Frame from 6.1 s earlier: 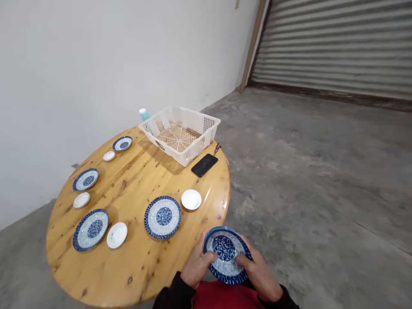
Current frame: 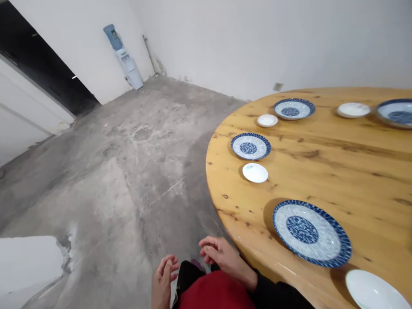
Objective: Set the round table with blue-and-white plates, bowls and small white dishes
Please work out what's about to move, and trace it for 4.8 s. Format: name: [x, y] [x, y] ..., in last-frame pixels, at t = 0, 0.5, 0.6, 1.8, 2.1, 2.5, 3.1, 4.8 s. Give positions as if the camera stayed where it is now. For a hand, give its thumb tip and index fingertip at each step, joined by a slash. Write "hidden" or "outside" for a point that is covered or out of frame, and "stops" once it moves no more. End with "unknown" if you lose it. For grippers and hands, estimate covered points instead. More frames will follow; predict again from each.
blue-and-white plate: [398, 113] [398, 113] [398, 113] [398, 113] [398, 113] [398, 113] [398, 113] outside
left hand: [174, 256]/[176, 257] [150, 187]/[154, 191] [147, 182]/[151, 186] [178, 118]/[178, 128] [186, 99]/[187, 109] [200, 88]/[200, 97] [237, 69]/[234, 80] outside
right hand: [203, 249]/[199, 248] [169, 192]/[167, 192] [165, 188]/[164, 188] [184, 124]/[182, 126] [193, 106]/[191, 107] [199, 98]/[198, 99] [239, 79]/[237, 79] [292, 71]/[283, 81]

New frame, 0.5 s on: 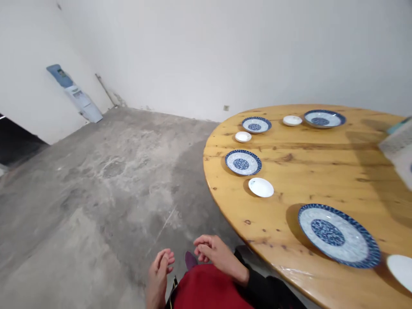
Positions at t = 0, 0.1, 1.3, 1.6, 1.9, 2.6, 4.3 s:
blue-and-white plate: [324, 118] [324, 118] [324, 118] [324, 118] [324, 118] [324, 118] [338, 112]
left hand: [171, 251]/[171, 252] [163, 244]/[164, 246] [170, 151]/[170, 160] [171, 131]/[172, 140] [180, 120]/[180, 127] [207, 102]/[205, 110] [331, 102]/[323, 100]
right hand: [199, 250]/[193, 248] [192, 244]/[187, 243] [177, 155]/[174, 157] [180, 137]/[177, 138] [182, 128]/[181, 129] [210, 109]/[208, 109] [248, 101]/[244, 108]

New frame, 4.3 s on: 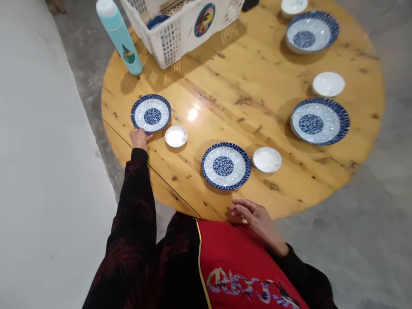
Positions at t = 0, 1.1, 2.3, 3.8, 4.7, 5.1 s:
blue-and-white plate: [151, 113] [226, 170] [218, 168] [326, 228] [352, 162] [329, 135]
left hand: [147, 121]/[146, 129] [206, 175]/[206, 184] [204, 159]/[204, 163] [351, 236]/[334, 225] [355, 159]/[351, 167] [332, 132]/[336, 141]
right hand: [234, 204]/[232, 203] [252, 177]/[256, 189] [241, 170]/[238, 172] outside/[382, 248] outside/[393, 157] [401, 123]/[379, 126]

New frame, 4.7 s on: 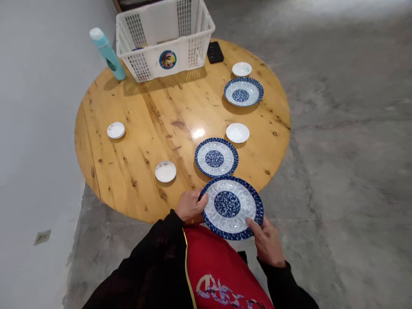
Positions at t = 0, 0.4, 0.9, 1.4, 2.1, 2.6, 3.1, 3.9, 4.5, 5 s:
blue-and-white plate: [230, 206] [228, 174] [221, 160] [215, 160] [215, 160] [211, 158] [215, 174] [354, 193] [394, 179] [354, 128]
left hand: [206, 195]/[204, 201] [203, 170]/[202, 177] [200, 160]/[199, 166] [196, 159]/[191, 164] [197, 159]/[188, 159] [198, 154]/[198, 159] [202, 165]/[200, 167] [333, 179]/[315, 178] [360, 169]/[347, 170] [326, 127]/[318, 131]
right hand: [248, 216]/[243, 209] [244, 181]/[241, 181] [238, 162]/[240, 166] [233, 161]/[234, 149] unknown

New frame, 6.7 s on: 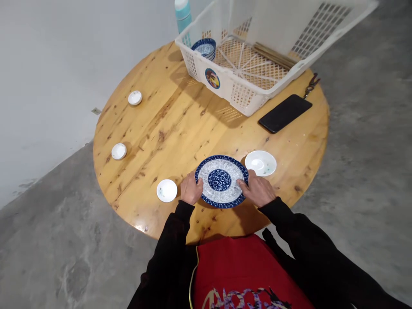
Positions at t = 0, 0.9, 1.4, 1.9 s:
left hand: [200, 179]/[199, 179] [199, 179]/[196, 171] [198, 177]/[193, 168] [204, 174]/[203, 170]

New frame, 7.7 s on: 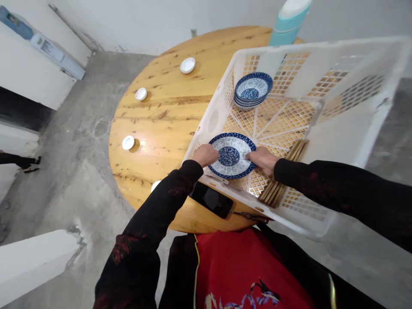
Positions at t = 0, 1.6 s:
right hand: [243, 160]/[245, 157] [290, 147]/[282, 130]

